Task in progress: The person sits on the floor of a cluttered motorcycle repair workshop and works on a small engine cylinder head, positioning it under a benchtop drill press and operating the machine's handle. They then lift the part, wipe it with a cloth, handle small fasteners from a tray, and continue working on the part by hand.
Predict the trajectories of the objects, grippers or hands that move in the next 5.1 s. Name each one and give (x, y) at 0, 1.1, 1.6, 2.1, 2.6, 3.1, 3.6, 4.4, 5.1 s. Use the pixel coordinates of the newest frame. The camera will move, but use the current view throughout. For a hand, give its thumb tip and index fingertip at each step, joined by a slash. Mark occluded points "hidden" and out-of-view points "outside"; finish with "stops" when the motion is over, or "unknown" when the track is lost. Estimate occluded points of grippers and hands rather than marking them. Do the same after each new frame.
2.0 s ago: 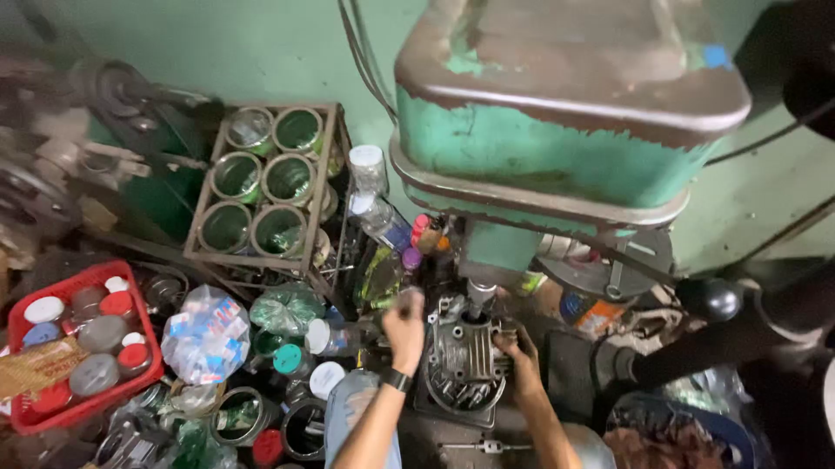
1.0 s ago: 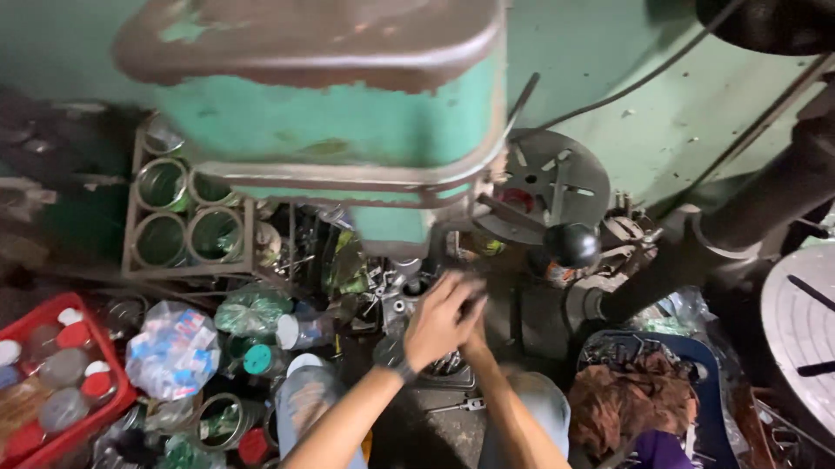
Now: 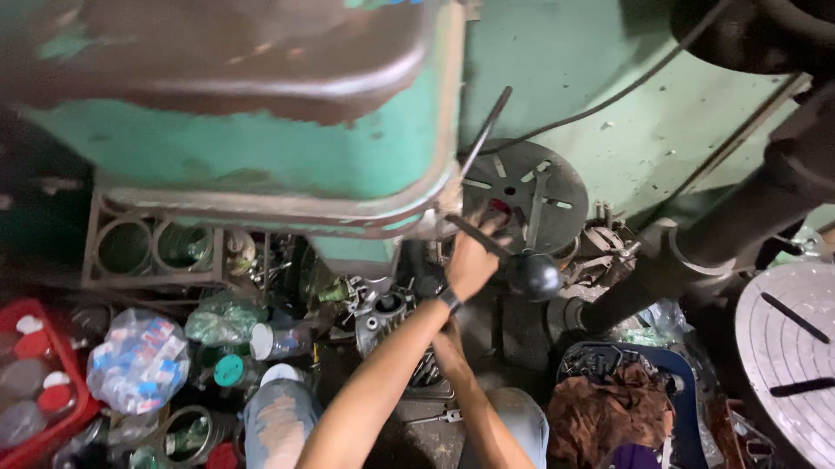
finned metal cylinder head: (384, 327) (404, 337) (404, 339) (402, 338) (399, 335) (396, 334) (397, 339) (394, 337) (403, 333)
left hand: (506, 240)/(502, 224) (360, 304)/(373, 302) (358, 305)/(383, 303) (358, 303)/(378, 299) (356, 300)/(372, 298) (357, 299)/(385, 300) (354, 302)/(386, 304) (351, 302)/(375, 302) (359, 298)/(392, 299)

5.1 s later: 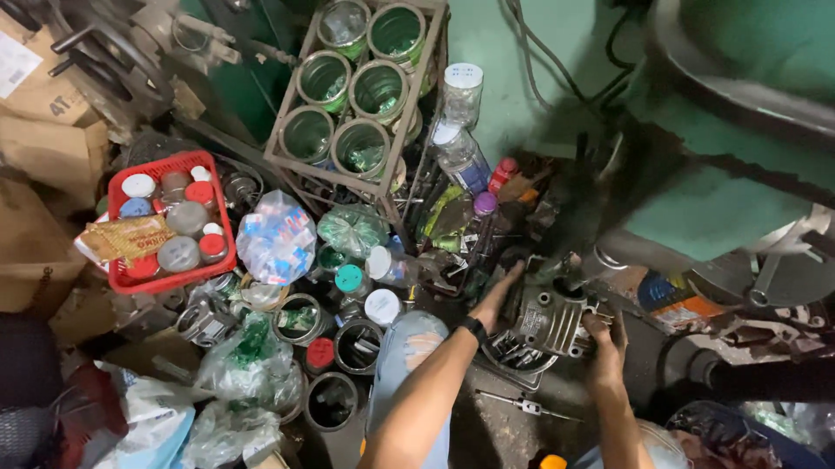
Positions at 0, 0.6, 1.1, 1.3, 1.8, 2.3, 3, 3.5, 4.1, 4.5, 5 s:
finned metal cylinder head: (552, 317) (553, 315) (556, 315) (548, 314) (541, 310) (536, 312) (537, 309) (535, 310) (531, 308) (534, 300) (500, 318)
left hand: (520, 264)/(542, 277) (518, 263)/(544, 276) (516, 263)/(536, 273) (515, 262)/(525, 269) (513, 261)/(537, 277) (507, 262)/(525, 276) (509, 262)/(530, 278) (510, 262)/(529, 278) (505, 262)/(526, 276) (598, 355)/(600, 343) (727, 280)/(694, 210)
right hand: (592, 319)/(598, 299) (591, 316)/(600, 293) (592, 317)/(601, 298) (588, 316)/(598, 298) (579, 313)/(589, 294) (576, 314)/(584, 294) (577, 313)/(583, 294) (577, 314)/(584, 294) (572, 313)/(580, 292) (569, 312)/(580, 295) (548, 327)/(547, 318)

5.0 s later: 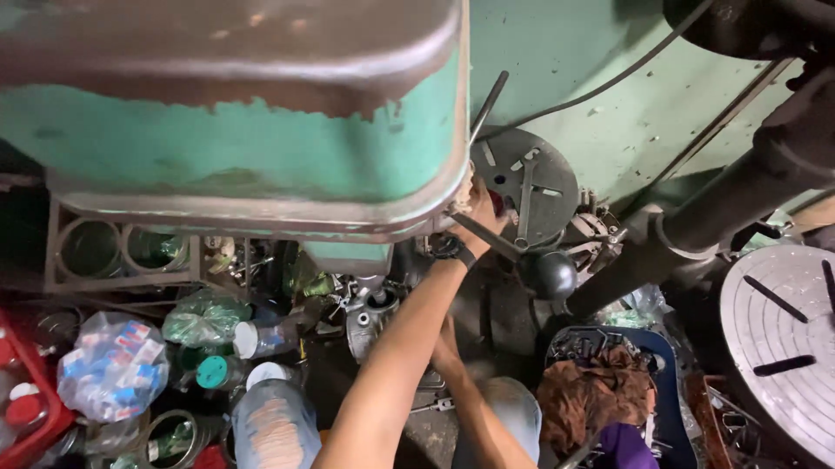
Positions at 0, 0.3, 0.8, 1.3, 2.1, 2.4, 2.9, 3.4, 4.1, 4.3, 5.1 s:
finned metal cylinder head: (373, 327) (371, 325) (375, 323) (376, 321) (385, 313) stops
left hand: (517, 213)/(469, 168) (500, 222)/(479, 178) (494, 215)/(486, 202) (492, 216)/(489, 205) (319, 282)/(327, 279) (345, 283)/(363, 280) (339, 282)/(374, 280) (343, 284)/(372, 283) (343, 279)/(365, 276) stops
right hand: (415, 314)/(416, 305) (412, 312)/(428, 286) (417, 310)/(420, 293) (418, 306)/(420, 297) (415, 301)/(420, 279) stops

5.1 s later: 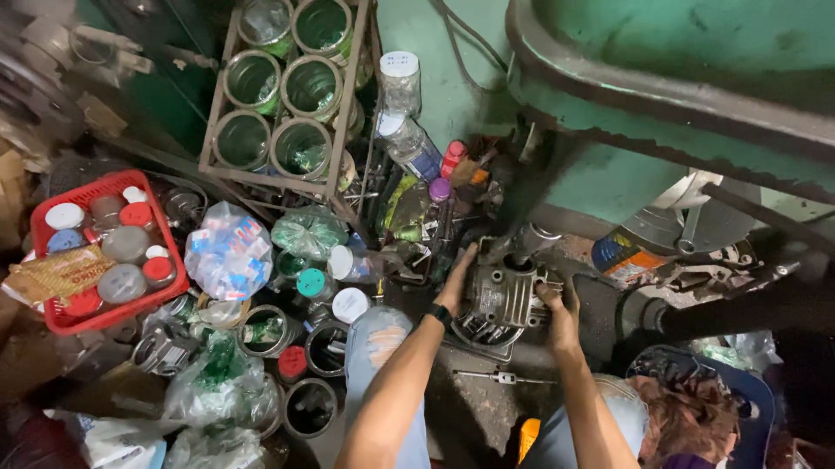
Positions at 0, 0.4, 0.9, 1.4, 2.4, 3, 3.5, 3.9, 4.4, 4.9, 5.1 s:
left hand: (471, 247)/(484, 248) (471, 247)/(482, 248) (470, 248)/(478, 247) (468, 246)/(493, 257) (468, 249)/(492, 260) (467, 246)/(496, 261) (467, 245)/(485, 255) (467, 247)/(487, 254) (466, 248)/(486, 256) (467, 245)/(491, 257) (466, 245)/(473, 253)

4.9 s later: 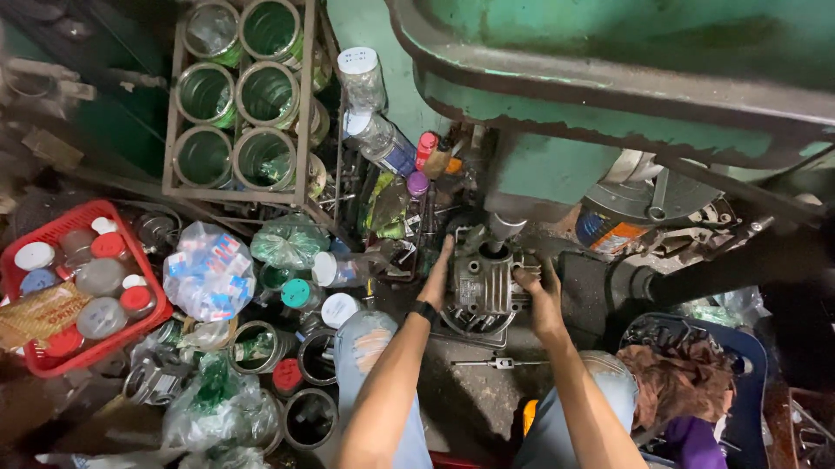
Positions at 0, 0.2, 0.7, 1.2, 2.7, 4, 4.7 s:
finned metal cylinder head: (484, 280) (483, 280) (483, 281) (482, 281) (502, 283) (490, 284) (486, 283)
left hand: (447, 238)/(474, 247) (446, 238)/(457, 245) (448, 237)/(473, 246) (447, 238)/(451, 243) (456, 242)/(473, 245) stops

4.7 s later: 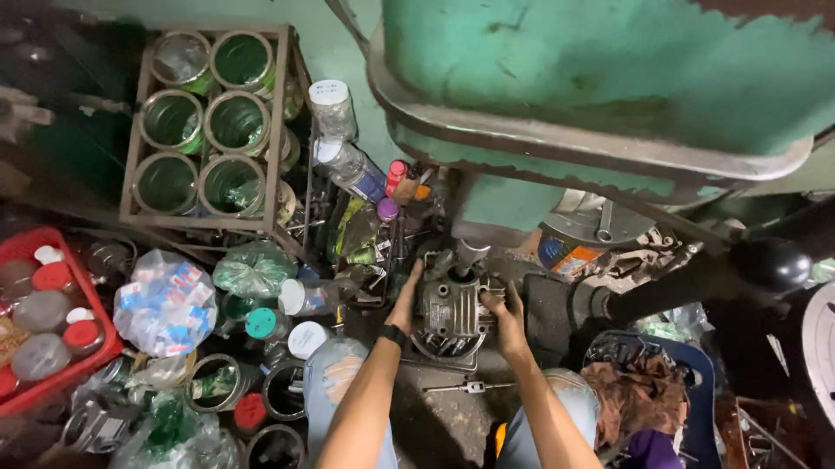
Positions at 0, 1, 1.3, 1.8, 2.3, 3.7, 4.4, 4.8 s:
left hand: (418, 263)/(445, 271) (412, 264)/(425, 271) (412, 265)/(438, 274) (413, 263)/(434, 273) (415, 263)/(443, 272) (414, 263)/(431, 270) (416, 260)/(441, 268) (413, 264)/(437, 274)

